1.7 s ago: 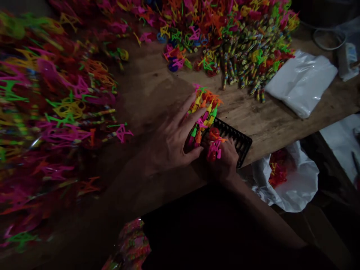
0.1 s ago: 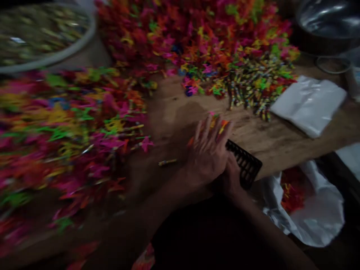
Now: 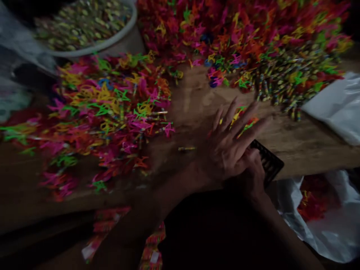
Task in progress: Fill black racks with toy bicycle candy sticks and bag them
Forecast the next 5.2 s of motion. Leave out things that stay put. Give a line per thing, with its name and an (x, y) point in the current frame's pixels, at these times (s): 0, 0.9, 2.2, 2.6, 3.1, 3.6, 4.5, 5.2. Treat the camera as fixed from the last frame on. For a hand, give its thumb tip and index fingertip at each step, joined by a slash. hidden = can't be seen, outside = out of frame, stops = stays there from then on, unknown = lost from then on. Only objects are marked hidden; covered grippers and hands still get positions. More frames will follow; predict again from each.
pink and red bicycle candy sticks: hidden (181, 160) (264, 152) (257, 130) (254, 131) (240, 132) hidden (234, 132)
left hand: (247, 148)/(258, 123) (162, 128)/(163, 123) (247, 132)/(259, 110) (246, 121)/(254, 117) (248, 119)/(256, 114) (260, 117)/(265, 109) (249, 126)/(253, 114) (140, 98)/(133, 83)
right hand: (237, 160)/(233, 155) (183, 163)/(178, 161) (255, 154)/(252, 154) (249, 134)/(248, 140) (249, 133)/(244, 138) (242, 139)/(238, 138) (247, 85)/(251, 91) unknown

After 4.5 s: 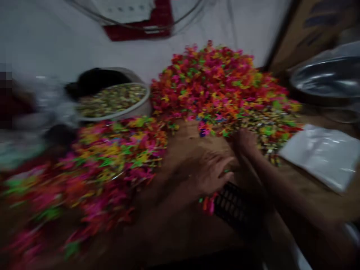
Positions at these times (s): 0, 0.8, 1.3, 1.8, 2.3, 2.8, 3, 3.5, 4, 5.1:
green and yellow bicycle candy sticks: hidden hidden hidden (148, 124) (197, 147) (226, 199) (226, 214) (241, 237) (227, 204) (215, 201)
yellow bicycle candy stick: hidden hidden hidden (100, 132) (112, 154) (194, 184) (199, 189) (180, 206) (177, 183) (173, 182)
pink bicycle candy stick: hidden hidden hidden hidden (115, 156) (195, 197) (189, 205) (164, 215) (170, 191) (165, 185)
left hand: (232, 175)/(235, 163) (141, 150)/(137, 138) (129, 152)/(134, 141) (102, 135)/(105, 136) (129, 169)/(138, 163) (215, 209)/(204, 207) (215, 219)/(205, 209) (198, 230)/(199, 221) (195, 190)/(198, 193) (198, 197)/(194, 193)

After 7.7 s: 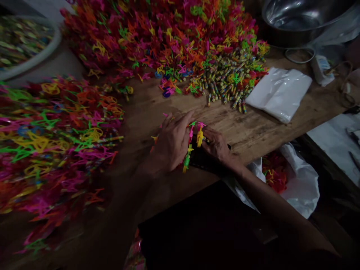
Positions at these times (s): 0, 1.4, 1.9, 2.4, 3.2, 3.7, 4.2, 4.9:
magenta and orange bicycle candy sticks: hidden hidden hidden hidden (112, 205) (136, 202) (216, 176) (200, 160)
orange bicycle candy stick with green handlebar: hidden hidden hidden hidden (81, 208) (65, 231) (103, 192) (143, 166)
left hand: (185, 129)/(194, 113) (92, 157)/(100, 148) (99, 204)/(85, 215) (97, 211)/(96, 213) (92, 213)/(94, 206) (109, 213)/(105, 211) (145, 186)/(151, 178) (170, 167)/(173, 165)
right hand: (200, 140)/(196, 140) (202, 111)/(205, 106) unknown

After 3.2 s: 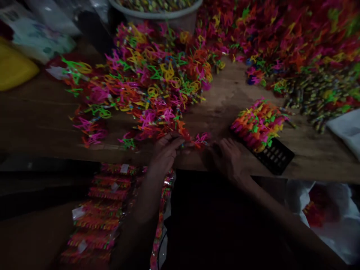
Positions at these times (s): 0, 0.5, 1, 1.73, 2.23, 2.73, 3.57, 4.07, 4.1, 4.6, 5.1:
magenta and orange bicycle candy sticks: (200, 141) (213, 150) (310, 163) (278, 148) (274, 147) (272, 146) (270, 143) stops
orange bicycle candy stick with green handlebar: (179, 131) (176, 139) (251, 123) (256, 124) (280, 117) (290, 139) (257, 114) (219, 98) (217, 97) (237, 70) (352, 73)
left hand: (187, 139)/(181, 136) (199, 146)/(192, 143) (269, 136)/(261, 135) (273, 136)/(265, 138) (298, 128)/(295, 132) (310, 151)/(312, 154) (276, 122)/(261, 123) unknown
right hand: (210, 148)/(210, 146) (219, 157)/(216, 157) (281, 168)/(279, 164) (265, 148)/(259, 151) (262, 149)/(256, 145) (254, 153)/(249, 151) (291, 128)/(283, 130) (264, 78)/(262, 78) (263, 78)/(262, 77) (243, 76)/(235, 83) (348, 82)/(317, 91)

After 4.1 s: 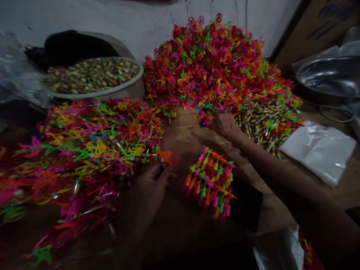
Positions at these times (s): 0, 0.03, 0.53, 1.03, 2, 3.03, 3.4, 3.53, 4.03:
orange bicycle candy stick with green handlebar: (166, 157) (164, 156) (148, 141) hidden (239, 178) hidden hidden hidden hidden
right hand: (213, 120)/(213, 119) (213, 120)/(213, 118) (169, 147)/(167, 151) (237, 179)/(227, 171) (233, 176)/(228, 174) unknown

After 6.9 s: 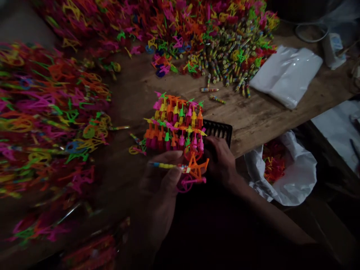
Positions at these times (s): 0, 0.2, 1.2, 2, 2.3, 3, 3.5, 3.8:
orange and pink bicycle candy sticks: hidden (201, 182) (225, 183) (227, 125) (209, 111) (211, 110) (207, 114) (203, 117)
right hand: (209, 151)/(203, 142) (223, 171)/(210, 159) (244, 170)/(233, 164) (223, 129)/(219, 125) (206, 117)/(202, 116) (204, 113)/(200, 116) (204, 121)/(200, 122) (205, 122)/(198, 118)

